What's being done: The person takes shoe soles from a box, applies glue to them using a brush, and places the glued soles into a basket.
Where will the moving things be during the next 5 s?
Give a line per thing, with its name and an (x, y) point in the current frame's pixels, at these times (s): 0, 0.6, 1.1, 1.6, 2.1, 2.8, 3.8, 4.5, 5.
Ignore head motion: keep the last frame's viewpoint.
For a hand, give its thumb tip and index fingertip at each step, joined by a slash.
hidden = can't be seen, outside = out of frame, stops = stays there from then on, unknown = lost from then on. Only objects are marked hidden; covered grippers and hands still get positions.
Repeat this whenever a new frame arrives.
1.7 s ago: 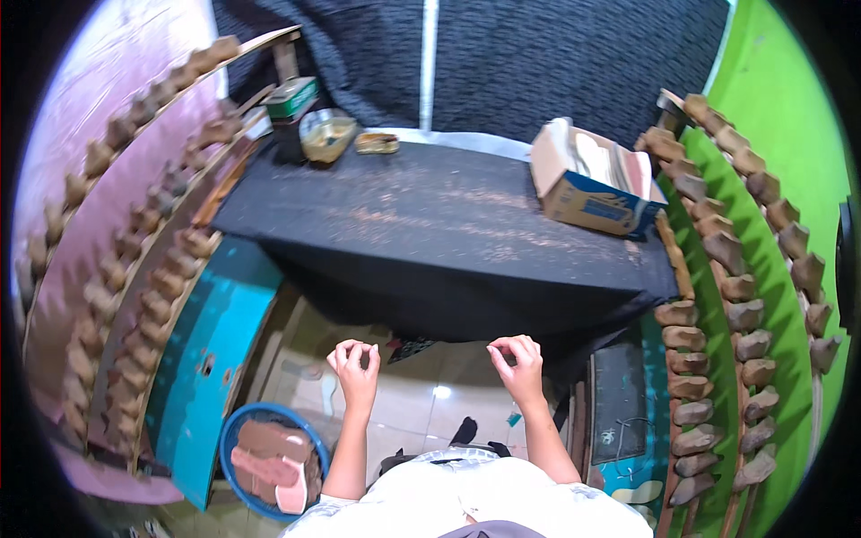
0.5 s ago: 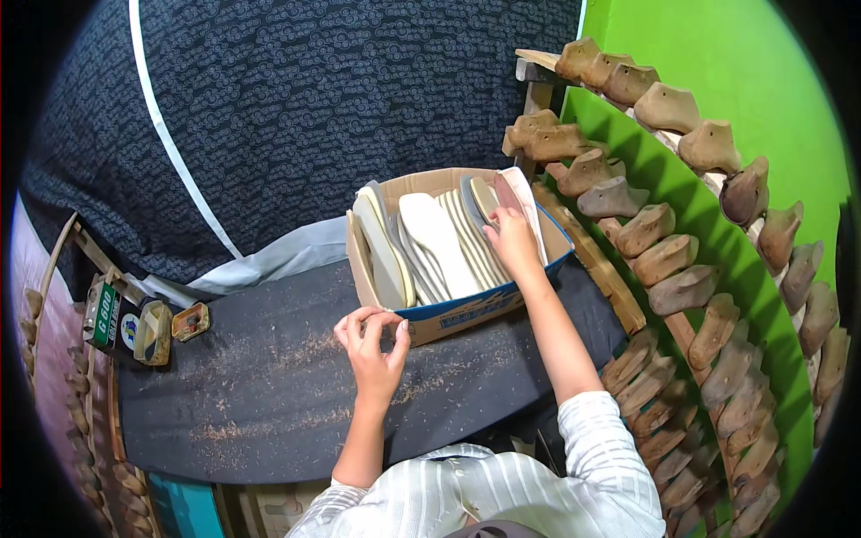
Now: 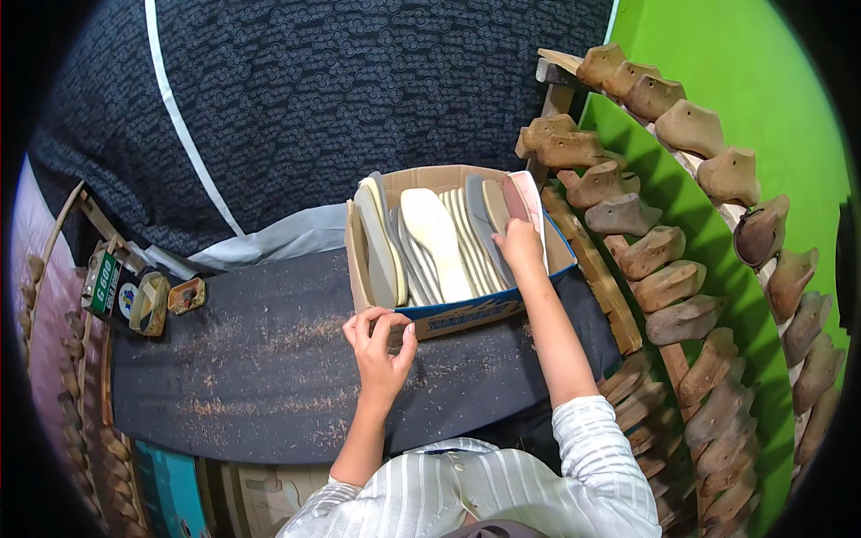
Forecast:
pink shoe sole with red print: (517, 206) (485, 194) (293, 401) (176, 417) (155, 415) (157, 388) (167, 388) (161, 383) (157, 379)
dark glue brush: (190, 295) (190, 295) (190, 295) (190, 295) (190, 293) (122, 343) (125, 370) (130, 386) (148, 404)
left hand: (408, 329)/(402, 324) (379, 391)/(374, 388) (305, 423)/(297, 399) (176, 420)/(178, 402) (150, 420)/(168, 400) (147, 396)/(175, 380) (153, 390)/(181, 376) (151, 386)/(169, 369) (151, 385)/(167, 368)
right hand: (502, 237)/(511, 235) (503, 246)/(508, 228) (338, 411)/(331, 396) (217, 351)/(220, 331) (199, 295)/(198, 287) (149, 355)/(129, 345) (150, 402)/(140, 386) (158, 416)/(143, 399) (175, 424)/(159, 413)

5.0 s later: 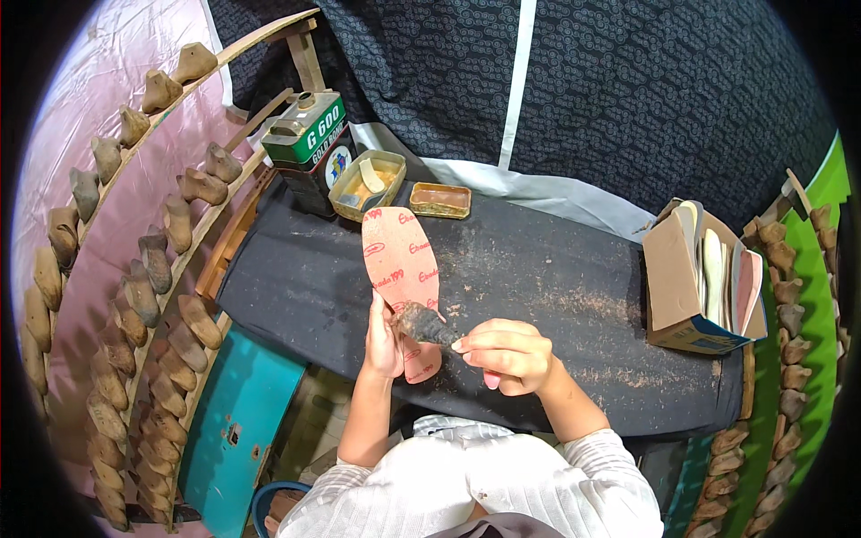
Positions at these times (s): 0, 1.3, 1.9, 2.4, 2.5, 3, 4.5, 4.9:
pink shoe sole with red print: (406, 289) (373, 272) (362, 300) (349, 284) (352, 275) (359, 261) (345, 261) (335, 264)
dark glue brush: (443, 334) (433, 335) (451, 194) (456, 205) (423, 250) (428, 329) (452, 352) (473, 340)
left hand: (377, 291)/(415, 278) (339, 273)/(381, 248) (338, 304)/(371, 277) (322, 290)/(357, 261) (327, 281)/(363, 252) (335, 268)/(372, 234) (314, 266)/(343, 224) (304, 273)/(333, 230)
right hand: (472, 370)/(468, 353) (466, 374)/(458, 350) (462, 192)/(461, 185) (474, 216)/(470, 204) (471, 284)/(463, 262) (461, 381)/(461, 352) (483, 394)/(483, 375) (497, 352)/(498, 343)

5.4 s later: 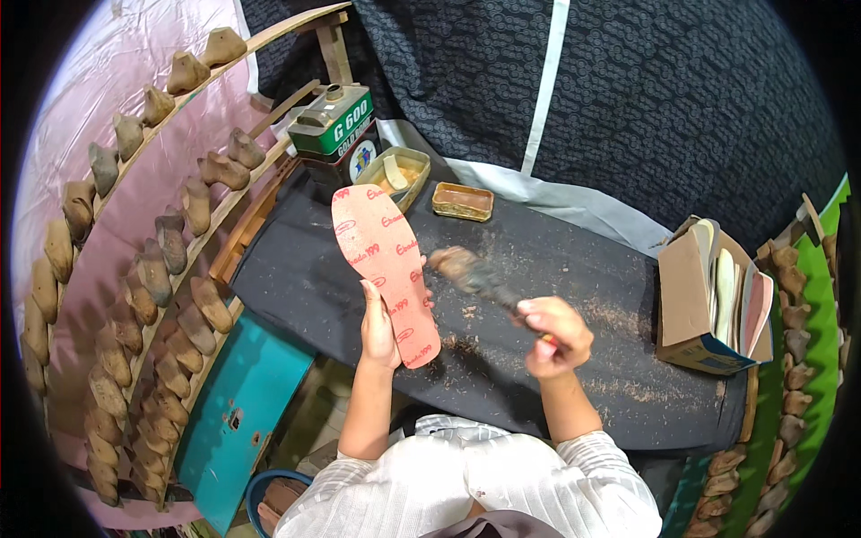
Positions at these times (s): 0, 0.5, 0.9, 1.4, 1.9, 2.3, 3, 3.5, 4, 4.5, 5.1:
pink shoe sole with red print: (387, 273) (364, 266) (360, 265) (380, 274) (379, 281) (395, 280) (411, 288) (400, 290) (395, 284) (400, 278) (391, 273)
dark glue brush: (494, 291) (444, 352) (435, 334) (485, 192) (482, 194) (451, 202) (433, 243) (437, 286) (449, 318) (448, 319) (457, 345)
left hand: (359, 279)/(408, 257) (336, 273)/(376, 245) (337, 271)/(376, 243) (348, 284)/(394, 262) (349, 291)/(399, 271) (363, 291)/(418, 274) (373, 300)/(426, 282) (369, 296)/(418, 279) (363, 289)/(416, 268) (369, 281)/(420, 261) (357, 276)/(407, 251)
right hand: (537, 337)/(531, 313) (475, 371)/(468, 361) (463, 368)/(459, 355) (509, 204)/(499, 190) (499, 201)/(493, 189) (485, 241)/(481, 219) (454, 304)/(459, 273) (463, 330)/(464, 307) (471, 356)/(475, 332) (470, 372)/(468, 345) (482, 378)/(478, 357)

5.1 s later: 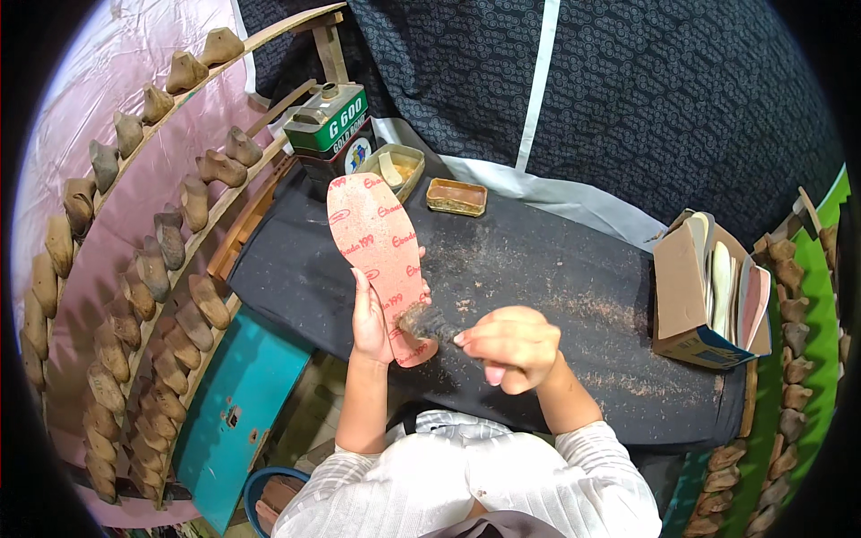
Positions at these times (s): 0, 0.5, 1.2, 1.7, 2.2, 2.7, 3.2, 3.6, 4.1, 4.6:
pink shoe sole with red print: (383, 265) (372, 261) (363, 262) (348, 255) (351, 251) (381, 262) (357, 266) (380, 281) (379, 278) (394, 277)
dark glue brush: (447, 332) (450, 332) (437, 324) (452, 353) (459, 351) (451, 311) (458, 325) (468, 186) (467, 187) (428, 215)
left hand: (350, 268)/(400, 243) (338, 265)/(377, 233) (327, 268)/(366, 234) (313, 257)/(352, 221) (316, 260)/(359, 224) (344, 269)/(397, 251) (324, 270)/(373, 256) (345, 286)/(392, 274) (348, 285)/(395, 274) (359, 283)/(408, 274)
right hand: (473, 365)/(468, 344) (477, 364)/(473, 345) (463, 369)/(462, 345) (481, 376)/(474, 363) (493, 369)/(486, 358) (470, 361)/(472, 337) (494, 335)/(488, 326) (486, 186)/(483, 179) (483, 193)/(479, 183) (459, 268)/(459, 238)

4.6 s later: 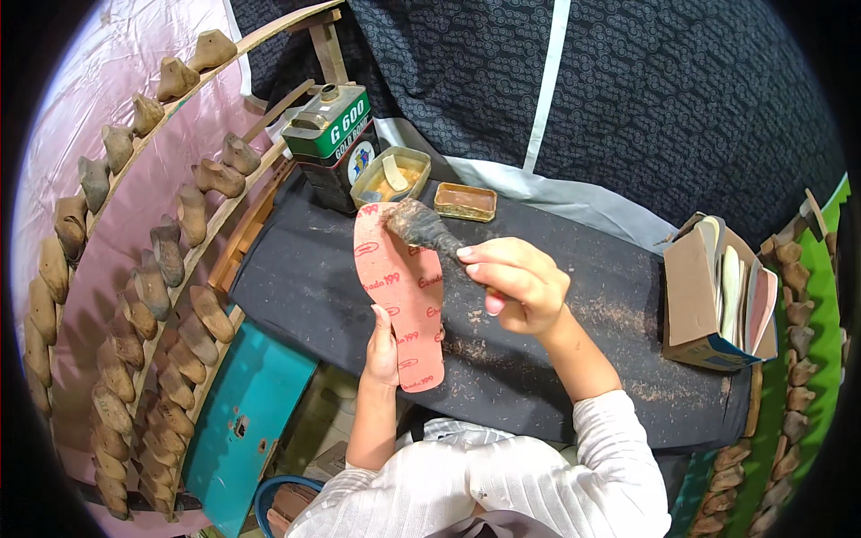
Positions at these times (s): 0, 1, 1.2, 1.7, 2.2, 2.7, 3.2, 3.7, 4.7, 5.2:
pink shoe sole with red print: (404, 295) (402, 298) (394, 292) (389, 286) (382, 284) (381, 283) (366, 279) (354, 281) (402, 283) (420, 282)
dark glue brush: (445, 242) (463, 261) (456, 301) (472, 326) (467, 348) (459, 364) (469, 366) (479, 373) (477, 371) (481, 341)
left hand: (367, 303)/(418, 290) (364, 308)/(415, 287) (357, 300)/(409, 276) (354, 292)/(404, 270) (346, 294)/(389, 266) (347, 293)/(394, 269) (331, 292)/(379, 265) (316, 290)/(364, 259) (366, 293)/(423, 275) (382, 288)/(436, 272)
right hand: (481, 300)/(478, 265) (506, 324)/(501, 294) (485, 348)/(483, 321) (506, 351)/(500, 336) (506, 373)/(500, 357) (498, 396)/(486, 376) (497, 390)/(490, 377) (505, 402)/(500, 387) (499, 416)/(497, 399) (502, 397)/(502, 381)

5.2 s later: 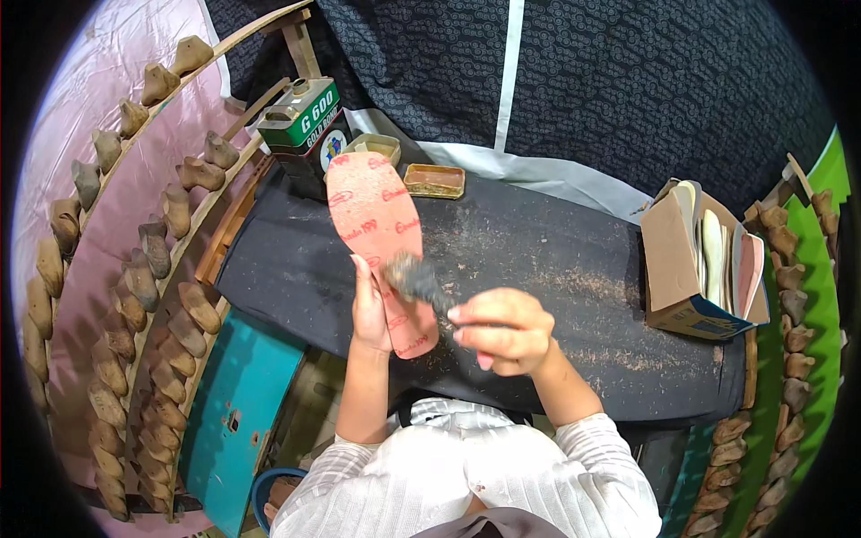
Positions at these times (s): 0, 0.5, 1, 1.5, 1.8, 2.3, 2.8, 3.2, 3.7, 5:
pink shoe sole with red print: (383, 250) (368, 246) (395, 257) (396, 262) (418, 265) (390, 260) (374, 255) (362, 251) (348, 263) (383, 331)
dark glue brush: (436, 296) (425, 317) (482, 250) (444, 285) (438, 212) (434, 306) (444, 321) (438, 322) (482, 244) (448, 197)
left hand: (348, 257)/(399, 240) (333, 254)/(378, 233) (359, 264)/(409, 247) (364, 267)/(411, 254) (382, 268)/(424, 255) (357, 262)/(394, 242) (341, 258)/(373, 234) (332, 253)/(363, 229) (318, 265)/(350, 244) (357, 348)/(380, 316)
right hand: (463, 354)/(459, 334) (462, 374)/(455, 358) (526, 303)/(515, 282) (478, 312)/(474, 296) (467, 269)/(464, 247) (477, 340)/(468, 325) (469, 354)/(466, 341) (469, 359)/(463, 345) (526, 254)/(512, 248) (431, 308)/(422, 285)

